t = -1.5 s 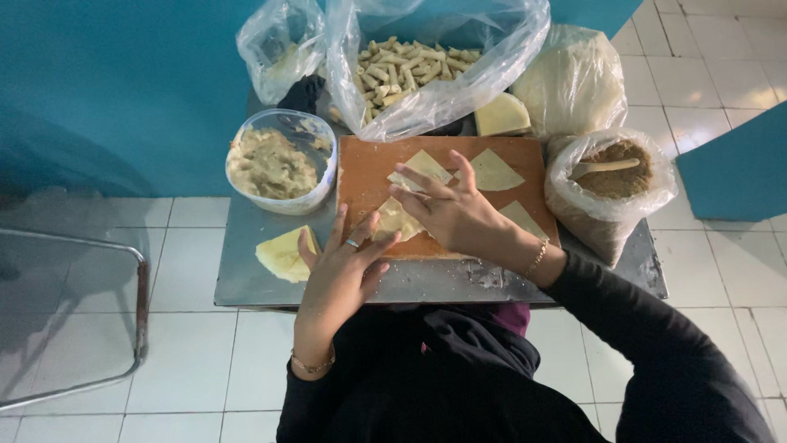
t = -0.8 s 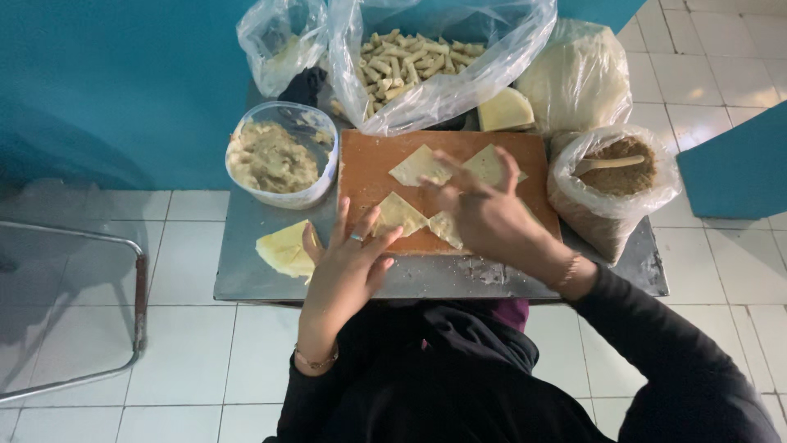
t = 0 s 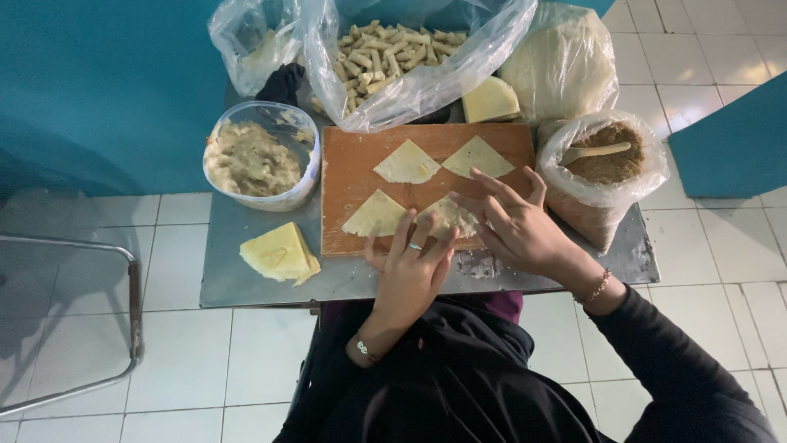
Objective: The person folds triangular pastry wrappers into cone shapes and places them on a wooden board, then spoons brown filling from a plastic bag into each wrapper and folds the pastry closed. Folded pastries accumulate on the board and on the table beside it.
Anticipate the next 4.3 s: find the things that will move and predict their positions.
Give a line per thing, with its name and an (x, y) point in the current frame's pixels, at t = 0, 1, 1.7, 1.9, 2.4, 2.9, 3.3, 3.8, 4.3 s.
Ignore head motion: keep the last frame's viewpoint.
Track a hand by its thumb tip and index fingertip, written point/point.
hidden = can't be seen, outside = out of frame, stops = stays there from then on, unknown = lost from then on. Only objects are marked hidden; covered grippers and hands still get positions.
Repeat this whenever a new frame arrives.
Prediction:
left hand: (450, 250)/(455, 230) (446, 255)/(455, 233) (438, 259)/(441, 247) (439, 258)/(444, 243) (478, 255)/(479, 233) (495, 254)/(500, 226) stops
right hand: (480, 230)/(460, 204) (458, 243)/(444, 200) (472, 267)/(448, 239) (468, 259)/(451, 232) (522, 234)/(514, 199) (530, 238)/(518, 205) (519, 242)/(515, 202) (525, 226)/(518, 188) (518, 231)/(508, 189)

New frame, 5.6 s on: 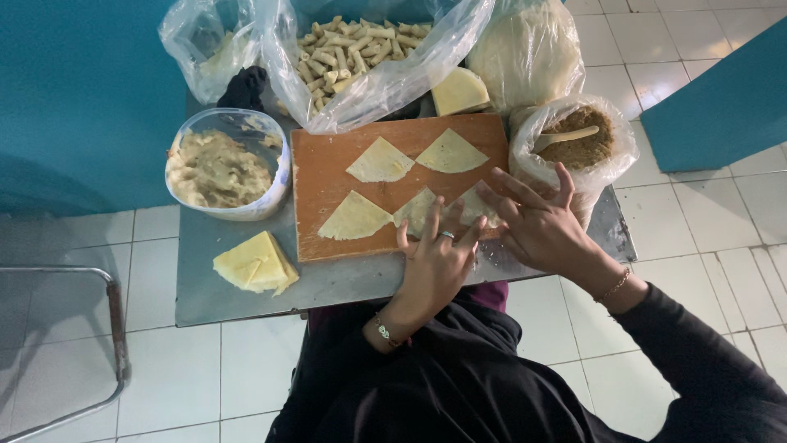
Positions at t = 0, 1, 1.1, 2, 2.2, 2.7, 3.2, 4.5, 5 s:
left hand: (473, 246)/(481, 217) (487, 245)/(477, 212) (484, 238)/(476, 210) (455, 186)/(452, 160) (455, 184)/(453, 162) (456, 184)/(453, 160) (456, 188)/(456, 163) (446, 182)/(447, 157) (392, 193)/(395, 175)
right hand: (499, 231)/(484, 189) (509, 190)/(502, 164) (501, 175)/(492, 146) (480, 159)/(462, 126) (473, 155)/(456, 128) (470, 162)/(452, 131) (469, 162)/(453, 129) (475, 147)/(455, 122) (410, 160)/(396, 138)

